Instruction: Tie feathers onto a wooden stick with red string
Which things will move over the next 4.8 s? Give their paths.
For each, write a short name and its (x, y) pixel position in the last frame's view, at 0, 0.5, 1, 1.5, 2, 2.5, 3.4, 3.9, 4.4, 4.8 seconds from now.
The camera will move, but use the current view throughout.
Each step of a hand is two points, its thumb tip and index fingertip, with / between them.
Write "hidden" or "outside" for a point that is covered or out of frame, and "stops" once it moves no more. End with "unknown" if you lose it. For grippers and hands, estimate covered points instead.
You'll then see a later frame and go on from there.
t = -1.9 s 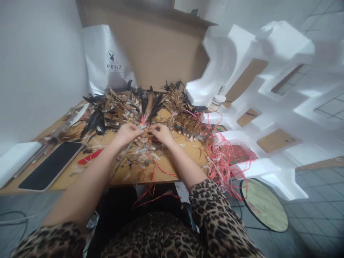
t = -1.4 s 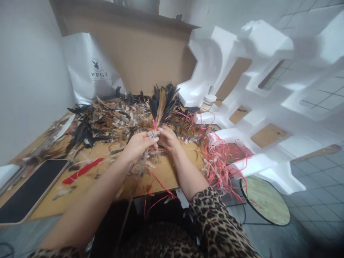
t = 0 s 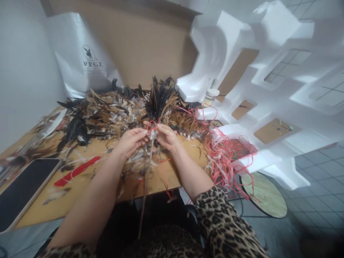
wooden stick with feather bundle: (154, 128) (159, 127) (156, 127) (148, 128) (141, 129) (141, 129) (148, 132) (145, 134) (144, 136) (145, 138)
red string: (151, 127) (148, 126) (161, 162) (161, 153) (161, 154) (161, 154) (162, 158) (166, 152) (160, 154) (161, 158)
left hand: (148, 132)/(148, 133) (139, 127)/(137, 129) (156, 135)/(151, 134) (146, 130)/(150, 129) (141, 127)/(147, 129) (141, 129)/(141, 132) (144, 128)/(142, 135) (134, 121)/(134, 133) (137, 123)/(132, 136) (137, 125)/(133, 136)
right hand: (156, 126)/(155, 128) (159, 123)/(159, 125) (152, 124)/(158, 131) (151, 127)/(151, 129) (152, 126)/(149, 131) (152, 128)/(151, 133) (151, 127)/(155, 134) (155, 123)/(158, 133) (156, 121)/(159, 132) (152, 124)/(158, 135)

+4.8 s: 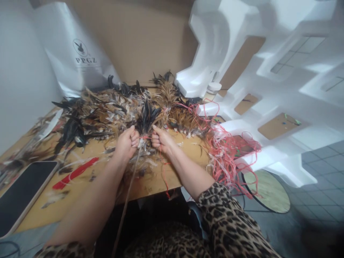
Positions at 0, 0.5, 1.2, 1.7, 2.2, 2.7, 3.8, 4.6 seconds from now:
wooden stick with feather bundle: (143, 138) (144, 136) (147, 133) (146, 132) (141, 130) (144, 131) stops
red string: (161, 158) (160, 158) (163, 158) (163, 150) (162, 150) (163, 151) (160, 151) (161, 153)
small brown feather tuft: hidden hidden hidden hidden hidden (166, 118) (145, 116) (146, 117)
left hand: (135, 124)/(130, 136) (134, 122)/(134, 134) (151, 136)/(149, 140) (148, 136)/(149, 135) (143, 132)/(144, 132) (147, 136)/(148, 133) stops
right hand: (151, 123)/(157, 134) (144, 131)/(155, 136) (146, 128)/(156, 133) (154, 122)/(156, 126) (164, 127)/(164, 128) (167, 125)/(167, 126) (147, 128)/(149, 126) (146, 128)/(148, 130)

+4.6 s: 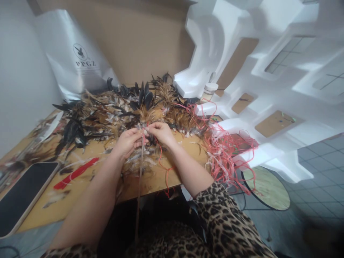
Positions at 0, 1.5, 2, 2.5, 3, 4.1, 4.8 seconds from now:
wooden stick with feather bundle: (144, 130) (138, 126) (139, 126) (142, 124) (142, 124) (138, 126) (140, 127)
red string: (160, 152) (156, 152) (162, 148) (162, 149) (160, 148) (156, 159) (156, 158)
left hand: (147, 133)/(147, 133) (144, 130)/(143, 131) (142, 129)/(140, 130) (145, 130)/(145, 130) (142, 127)/(144, 128) (141, 131)/(141, 125) (141, 132)/(141, 125)
right hand: (145, 128)/(147, 130) (140, 129)/(146, 130) (148, 135)/(148, 136) (144, 124)/(148, 130) (143, 125)/(145, 129) (142, 130)/(142, 134) (143, 129)/(145, 132)

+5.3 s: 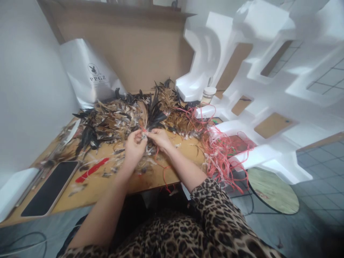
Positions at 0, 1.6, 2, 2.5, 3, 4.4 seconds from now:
wooden stick with feather bundle: (144, 132) (143, 134) (142, 134) (138, 134) (138, 135) (140, 136)
red string: (156, 155) (155, 154) (155, 153) (164, 152) (159, 152) (157, 156)
right hand: (144, 132)/(150, 136) (143, 134)/(148, 136) (143, 133)/(146, 136) (153, 130)/(156, 138) unknown

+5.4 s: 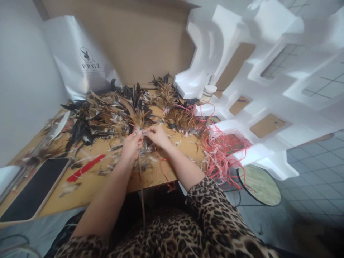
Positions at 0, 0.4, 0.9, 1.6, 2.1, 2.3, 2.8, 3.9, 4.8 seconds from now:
wooden stick with feather bundle: (139, 132) (138, 131) (144, 127) (143, 130) (142, 132) (144, 132) (140, 134) (137, 134) (130, 135)
red string: (160, 159) (155, 156) (156, 157) (160, 161) (160, 162) (160, 162) (161, 162) (145, 136) (155, 159)
left hand: (144, 131)/(141, 135) (143, 130)/(142, 134) (145, 139)/(145, 130) (146, 134)/(146, 137) unknown
right hand: (146, 133)/(144, 135) (143, 133)/(142, 136) (144, 129)/(145, 135) (144, 131)/(144, 134) (141, 132)/(145, 137) (142, 131)/(146, 136) (141, 137)/(141, 139) (146, 133)/(149, 140) (170, 127)/(171, 130)

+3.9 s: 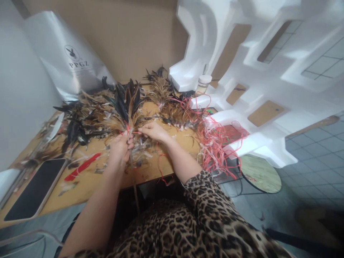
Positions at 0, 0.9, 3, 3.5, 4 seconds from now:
wooden stick with feather bundle: (129, 131) (121, 133) (128, 135) (125, 138) (125, 142)
red string: (138, 133) (148, 155) (151, 164) (150, 165) (150, 169)
small brown feather tuft: hidden (159, 119) (131, 124) (127, 128) (128, 132)
left hand: (132, 131)/(129, 134) (126, 130)/(125, 135) (131, 137)/(132, 141) (127, 142)/(128, 140) (125, 147)/(128, 142)
right hand: (138, 129)/(142, 136) (162, 121)/(164, 124) (128, 133)/(134, 132) (124, 141)/(131, 144) (123, 145)/(131, 148)

